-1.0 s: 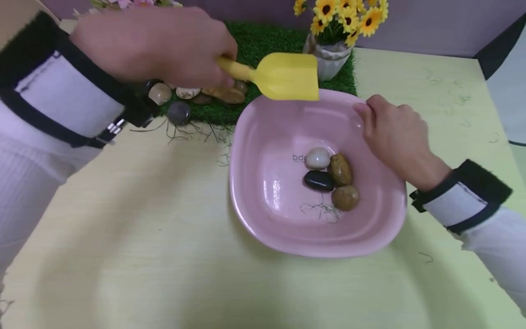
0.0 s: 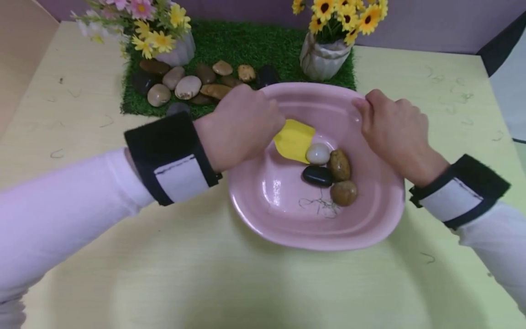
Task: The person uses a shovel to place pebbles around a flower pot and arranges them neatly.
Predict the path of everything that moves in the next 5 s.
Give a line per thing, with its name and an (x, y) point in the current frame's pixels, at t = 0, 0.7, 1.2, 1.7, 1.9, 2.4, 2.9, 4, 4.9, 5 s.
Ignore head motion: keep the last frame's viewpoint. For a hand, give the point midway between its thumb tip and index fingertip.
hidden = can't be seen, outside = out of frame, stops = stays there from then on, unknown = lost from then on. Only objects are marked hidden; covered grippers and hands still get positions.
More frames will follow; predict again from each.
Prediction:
yellow toy shovel with blue handle: (292, 139) (310, 151) (316, 154) (315, 162) (316, 159) (314, 164) (315, 163) (318, 114) (283, 51) (276, 47)
white pebble: (318, 154) (320, 162) (323, 165) (325, 170) (323, 170) (325, 175) (327, 174) (333, 125) (298, 59) (292, 55)
oval mottled brown pebble: (339, 164) (341, 166) (344, 171) (346, 173) (344, 176) (345, 179) (349, 179) (366, 124) (329, 51) (322, 46)
left hand: (262, 130) (284, 135) (289, 140) (290, 160) (293, 152) (290, 161) (290, 159) (274, 111) (237, 59) (232, 55)

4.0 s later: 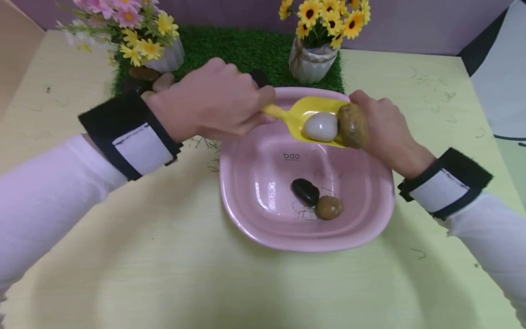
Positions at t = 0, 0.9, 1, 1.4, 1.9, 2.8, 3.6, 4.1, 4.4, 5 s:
yellow toy shovel with blue handle: (306, 116) (270, 56) (263, 52) (248, 53) (238, 66) (239, 83) (242, 59) (286, 131) (285, 173) (302, 186)
white pebble: (321, 127) (285, 64) (279, 60) (263, 58) (252, 70) (252, 88) (274, 86) stops
oval mottled brown pebble: (353, 125) (314, 56) (307, 51) (289, 50) (275, 63) (270, 81) (291, 80) stops
left hand: (263, 115) (225, 64) (220, 61) (210, 62) (201, 74) (213, 96) (203, 65) (249, 110) (256, 146) (287, 169)

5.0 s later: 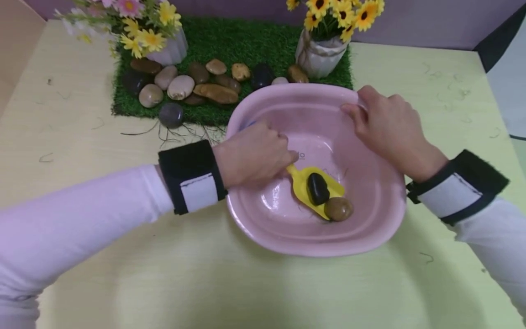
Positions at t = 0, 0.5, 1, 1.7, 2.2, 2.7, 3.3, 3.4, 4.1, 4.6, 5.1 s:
yellow toy shovel with blue handle: (307, 186) (327, 174) (307, 167) (318, 183) (307, 175) (266, 204) (305, 198) (305, 196) (307, 161) (286, 115) (311, 140)
oblong black pebble: (317, 188) (315, 189) (301, 214) (301, 214) (301, 214) (301, 214) (329, 202) (330, 200) (334, 162) (333, 179) (333, 179)
round light brown pebble: (338, 208) (338, 208) (338, 208) (335, 207) (329, 205) (329, 205) (338, 183) (339, 182) (313, 134) (313, 134) (329, 161)
left hand: (292, 168) (293, 153) (290, 123) (298, 154) (283, 146) (238, 183) (264, 199) (268, 193) (274, 163) (247, 103) (289, 100)

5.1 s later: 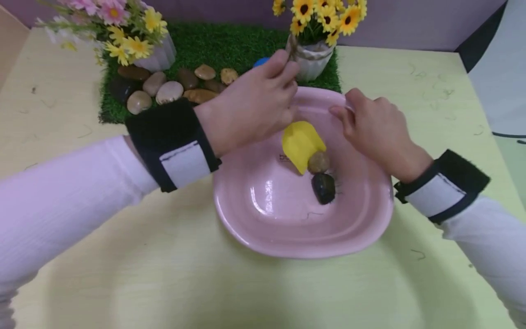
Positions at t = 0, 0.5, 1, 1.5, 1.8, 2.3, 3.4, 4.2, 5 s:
yellow toy shovel with blue handle: (300, 143) (305, 183) (296, 193) (303, 191) (313, 185) (317, 177) (315, 180) (322, 178) (313, 182)
oblong black pebble: (323, 187) (314, 220) (326, 217) (334, 209) (348, 204) (358, 191) (339, 200) (352, 200) (338, 199)
round light brown pebble: (319, 163) (325, 204) (318, 199) (321, 194) (333, 188) (337, 176) (318, 186) (325, 187) (314, 190)
left hand: (277, 103) (292, 144) (273, 170) (280, 173) (285, 171) (286, 165) (285, 171) (288, 172) (284, 173)

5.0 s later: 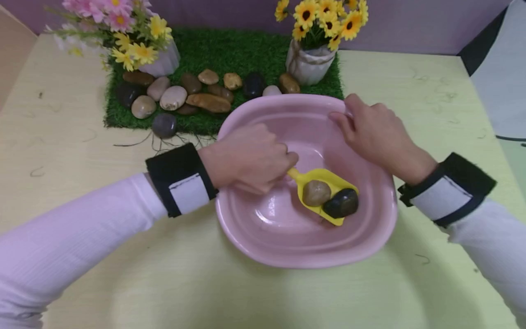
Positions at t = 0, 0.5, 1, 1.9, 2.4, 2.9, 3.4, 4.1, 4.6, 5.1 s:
yellow toy shovel with blue handle: (316, 186) (324, 172) (312, 121) (272, 55) (271, 72) (272, 83) (269, 84) (274, 84) (275, 82) (273, 79)
oblong black pebble: (341, 203) (360, 184) (352, 133) (307, 58) (300, 75) (300, 86) (293, 87) hidden hidden hidden
round light brown pebble: (316, 193) (327, 179) (315, 134) (277, 64) (276, 81) (279, 89) (276, 90) (299, 91) hidden hidden
left hand: (287, 176) (288, 166) (265, 127) (232, 69) (237, 84) (241, 92) stops

